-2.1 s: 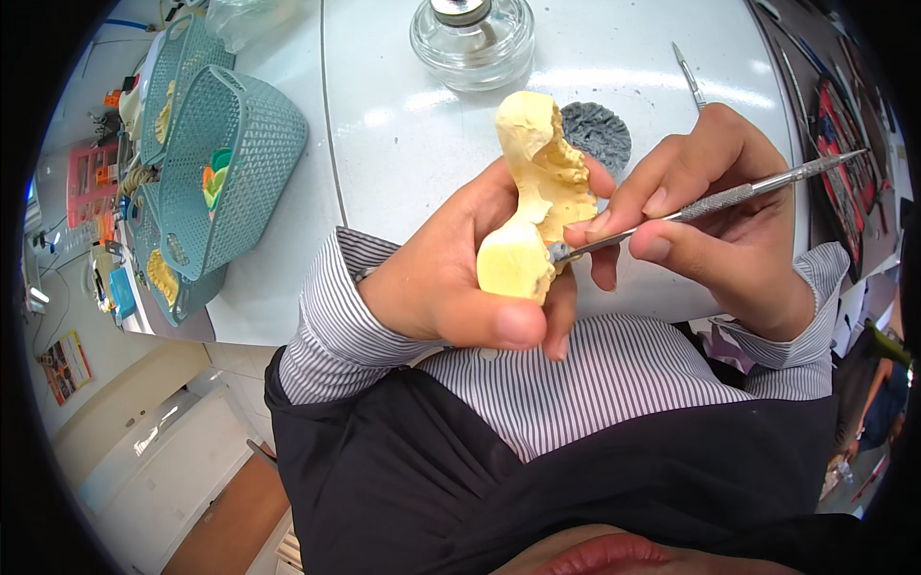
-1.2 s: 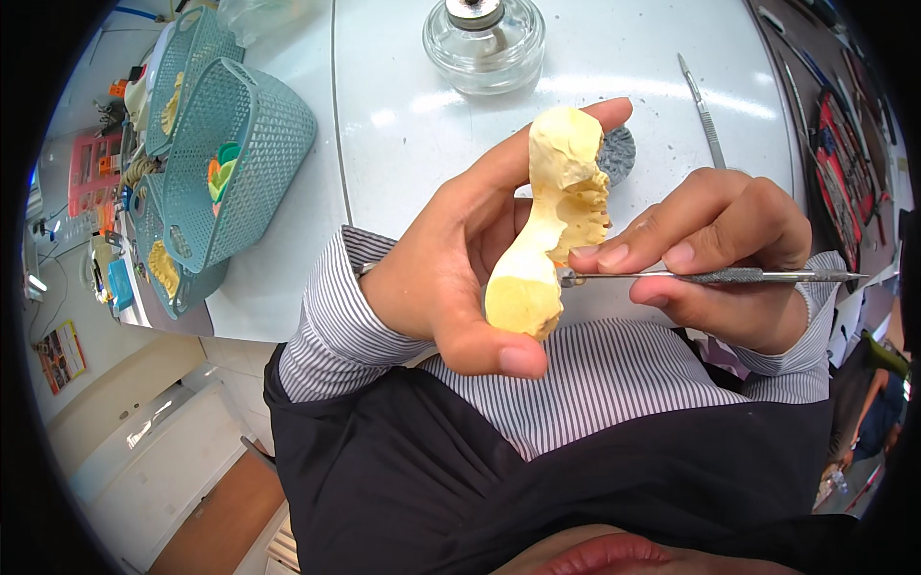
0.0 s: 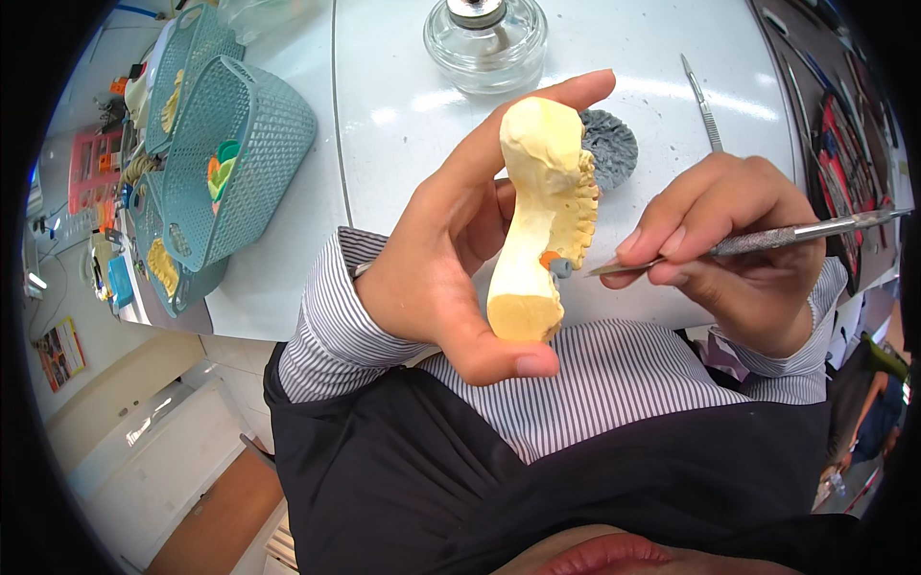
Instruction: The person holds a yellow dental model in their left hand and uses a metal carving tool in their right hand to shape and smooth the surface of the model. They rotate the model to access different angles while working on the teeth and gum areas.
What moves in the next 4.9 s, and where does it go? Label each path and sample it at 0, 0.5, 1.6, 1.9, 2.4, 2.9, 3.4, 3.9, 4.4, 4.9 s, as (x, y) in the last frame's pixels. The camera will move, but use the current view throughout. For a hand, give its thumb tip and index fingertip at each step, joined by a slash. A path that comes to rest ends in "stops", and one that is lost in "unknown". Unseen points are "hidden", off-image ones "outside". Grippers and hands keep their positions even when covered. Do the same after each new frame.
yellow dental model with gray implant posts: (541, 218) (552, 208) (562, 205) (563, 203) (569, 201) (555, 196) (536, 199) (566, 207) stops
metal carving tool: (751, 241) (734, 248) (738, 220) (743, 216) (758, 221) (780, 158) (807, 129) (746, 261) (749, 314) (736, 296)
left hand: (546, 399)/(531, 84) (593, 352)/(555, 102) (601, 327)/(571, 131) (594, 324)/(573, 132) (593, 314)/(609, 139) (520, 280)/(609, 147) (372, 261)/(611, 151) (460, 261)/(623, 179) (467, 262)/(634, 181) (527, 286)/(626, 172)
right hand: (658, 271)/(683, 232) (641, 260)/(650, 238) (632, 255)/(659, 216) (635, 250)/(655, 212) (636, 250)/(657, 222) (700, 181)/(712, 149) (783, 130)/(772, 111) (652, 259)/(672, 238) (634, 275)/(653, 281) (647, 277)/(667, 267)

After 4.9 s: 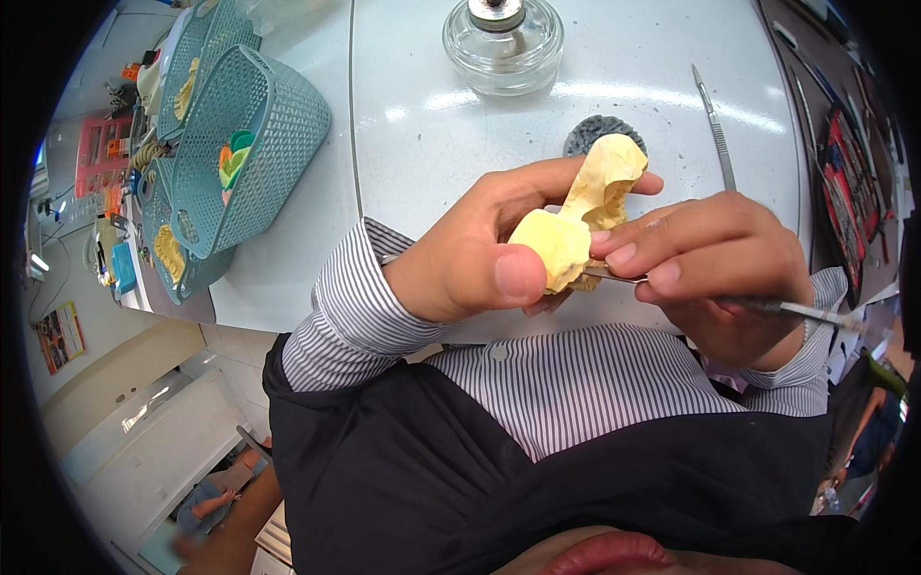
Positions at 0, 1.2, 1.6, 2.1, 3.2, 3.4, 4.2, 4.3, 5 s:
yellow dental model with gray implant posts: (578, 216) (579, 260) (579, 264) (576, 260) (574, 252) (579, 258) (576, 271) (581, 271) (585, 273)
metal carving tool: (737, 300) (750, 347) (746, 338) (746, 333) (743, 343) (749, 377) (755, 373) (758, 376) (760, 362)
left hand: (539, 281)/(634, 177) (557, 402)/(628, 136) (555, 403)/(628, 144) (552, 416)/(631, 146) (544, 420)/(622, 147) (547, 410)/(631, 159) (555, 407)/(614, 131) (562, 400)/(621, 126) (566, 400)/(624, 136)
right hand: (651, 280)/(671, 270) (639, 314)/(674, 308) (639, 309)/(678, 305) (638, 312)/(675, 304) (642, 318)/(677, 314) (645, 327)/(679, 320) (646, 329)/(679, 324) (645, 330)/(680, 327) (644, 318)/(683, 318)

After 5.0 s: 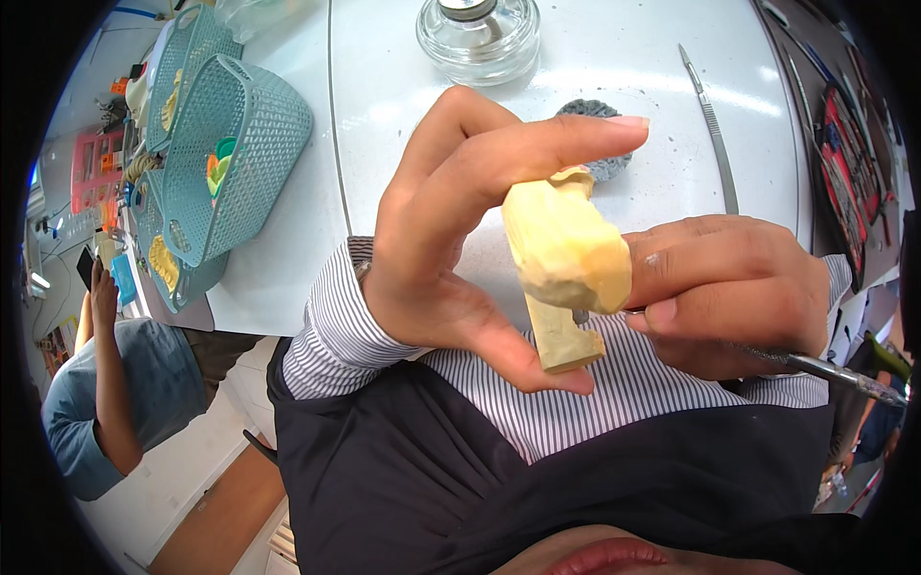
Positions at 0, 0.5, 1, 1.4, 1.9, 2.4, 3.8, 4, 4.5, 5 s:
yellow dental model with gray implant posts: (566, 263) (566, 269) (571, 274) (572, 256) (523, 199) (460, 204) (521, 260) (523, 265) (529, 280) (540, 252)
metal carving tool: (755, 354) (752, 358) (750, 355) (767, 309) (818, 172) (843, 189) (773, 401) (777, 405) (823, 333) (789, 322)
left hand: (556, 395)/(597, 117) (556, 387)/(602, 126) (570, 373)/(604, 142) (579, 352)/(603, 130) (579, 287)/(538, 94) (583, 292)/(434, 82) (624, 360)/(495, 141) (636, 368)/(522, 166) (636, 362)/(502, 169) (607, 319)/(549, 110)
right hand: (631, 309)/(670, 308) (627, 318)/(666, 309) (617, 316)/(654, 309) (651, 283)/(681, 271) (735, 141)/(744, 122) (753, 152)/(762, 142) (654, 332)/(715, 331) (653, 336)/(715, 340) (747, 311)/(791, 276) (681, 298)/(707, 297)

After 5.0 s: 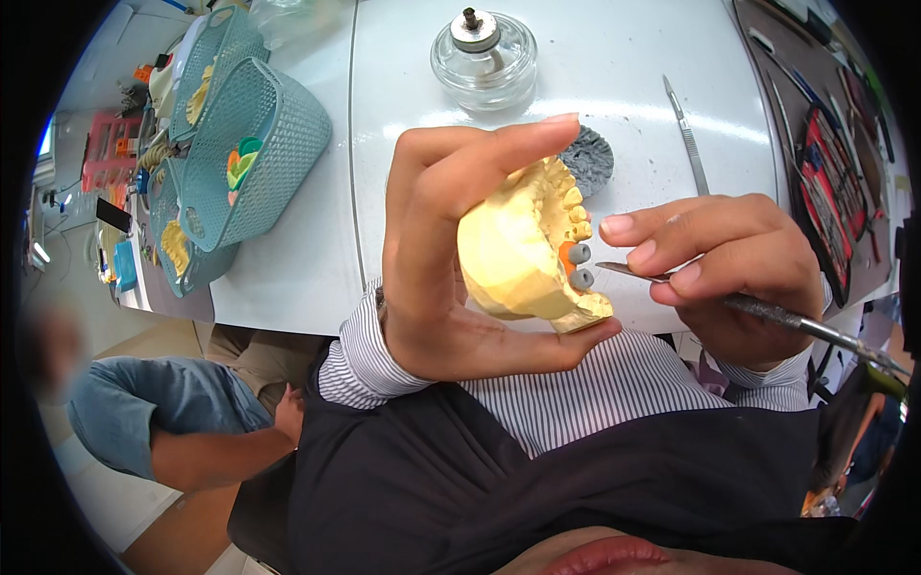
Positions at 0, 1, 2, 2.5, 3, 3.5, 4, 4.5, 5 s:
yellow dental model with gray implant posts: (530, 247) (570, 242) (580, 250) (580, 249) (585, 247) (134, 294) (147, 270) (146, 259) (495, 225)
metal carving tool: (751, 306) (746, 304) (750, 341) (741, 354) (751, 350) (804, 273) (828, 269) (825, 259) (821, 263)
left hand: (590, 317)/(538, 128) (585, 316)/(564, 97) (591, 337)/(590, 148) (591, 332)/(581, 136) (597, 334)/(586, 133) (147, 367)/(107, 229) (151, 339)/(126, 191) (148, 328)/(129, 180) (573, 330)/(422, 48)
right hand: (653, 291)/(670, 281) (634, 283)/(647, 274) (639, 314)/(665, 293) (627, 313)/(667, 293) (639, 306)/(674, 292) (721, 221)/(763, 219) (740, 201)/(769, 197) (736, 193)/(762, 191) (730, 250)/(758, 227)

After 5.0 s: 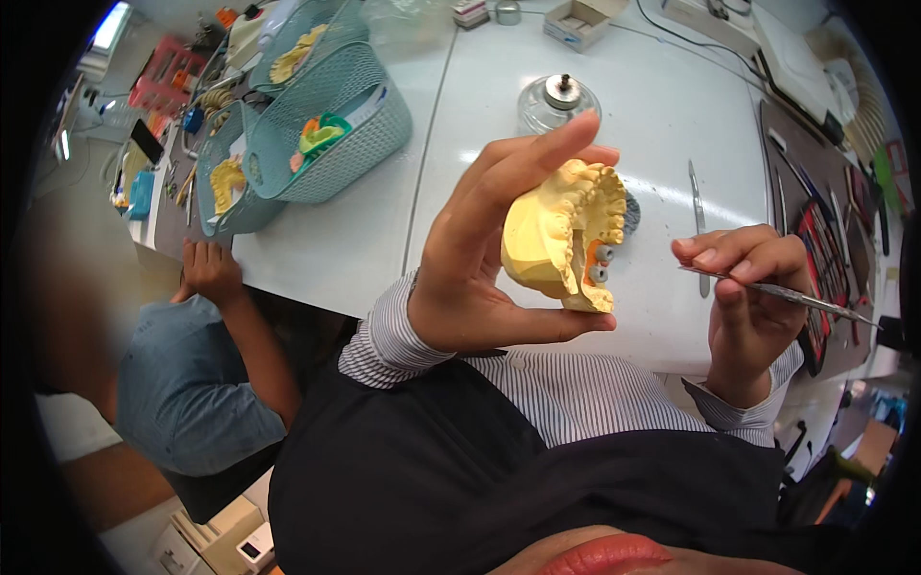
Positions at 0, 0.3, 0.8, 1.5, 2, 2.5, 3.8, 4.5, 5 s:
yellow dental model with gray implant posts: (564, 234) (586, 254) (595, 293) (594, 309) (564, 247) (577, 215) (393, 147) (331, 156) (338, 157)
metal carving tool: (783, 293) (741, 341) (726, 381) (721, 391) (750, 293) (737, 316) (777, 283) (778, 271) (862, 113)
left hand: (591, 337)/(560, 100) (604, 320)/(614, 137) (630, 294)/(647, 232) (616, 296)/(614, 227) (599, 346)/(592, 158) (598, 319)/(564, 129) (376, 155)/(370, 91) (347, 177)/(282, 131) (318, 168)/(287, 132)
right hand: (718, 282)/(740, 267) (659, 315)/(680, 312) (637, 320)/(667, 314) (640, 334)/(658, 324) (694, 291)/(725, 269) (679, 301)/(698, 287) (737, 250)/(752, 240) (737, 234)/(751, 223) (849, 89)/(799, 60)

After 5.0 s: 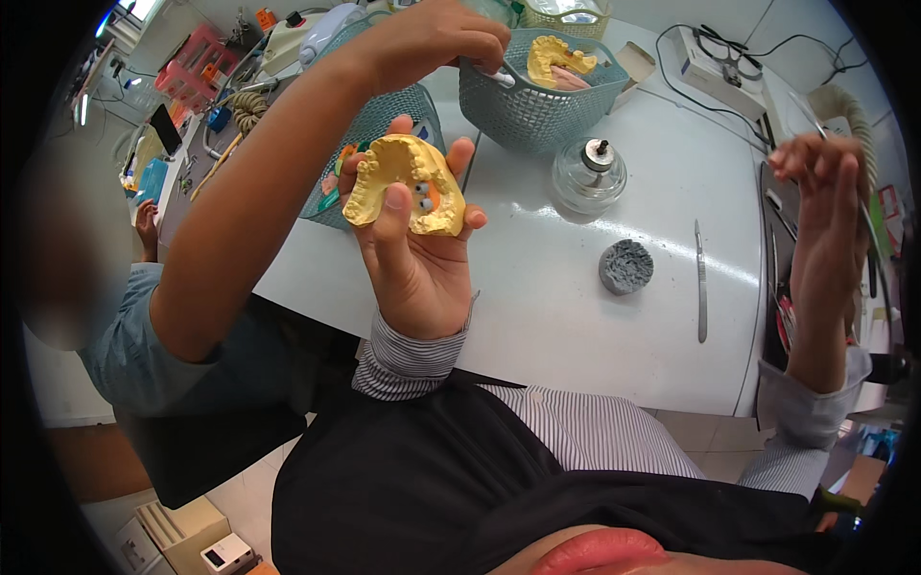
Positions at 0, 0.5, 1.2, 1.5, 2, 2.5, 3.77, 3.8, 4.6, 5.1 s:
yellow dental model with gray implant posts: (406, 183) (421, 174) (407, 181) (410, 184) (421, 185) (489, 191) (587, 279) (588, 278) (599, 280) hidden
metal carving tool: (855, 187) (643, 45) (835, 171) (801, 171) (822, 216) (828, 197) (703, 316) (704, 314) (705, 324) (709, 325)
teal plastic basket with a dental cast: (544, 92) (545, 95) (756, 136) (739, 140) (734, 164) stops
left hand: (390, 190)/(354, 147) (401, 182)/(377, 142) (371, 201)/(382, 136) (382, 197)/(363, 152) (408, 204)/(380, 143) (548, 250)/(457, 152) (604, 331)/(612, 244) (602, 332)/(613, 241) (599, 335)/(618, 222) unknown
right hand: (846, 168)/(808, 143) (594, 47)/(612, 45) (806, 147)/(818, 158) (782, 158)/(794, 170) (808, 161)/(813, 176) (844, 176)/(811, 155) (640, 310)/(656, 295) (638, 310)/(657, 294) (629, 307)/(645, 293) (634, 308)/(650, 295)

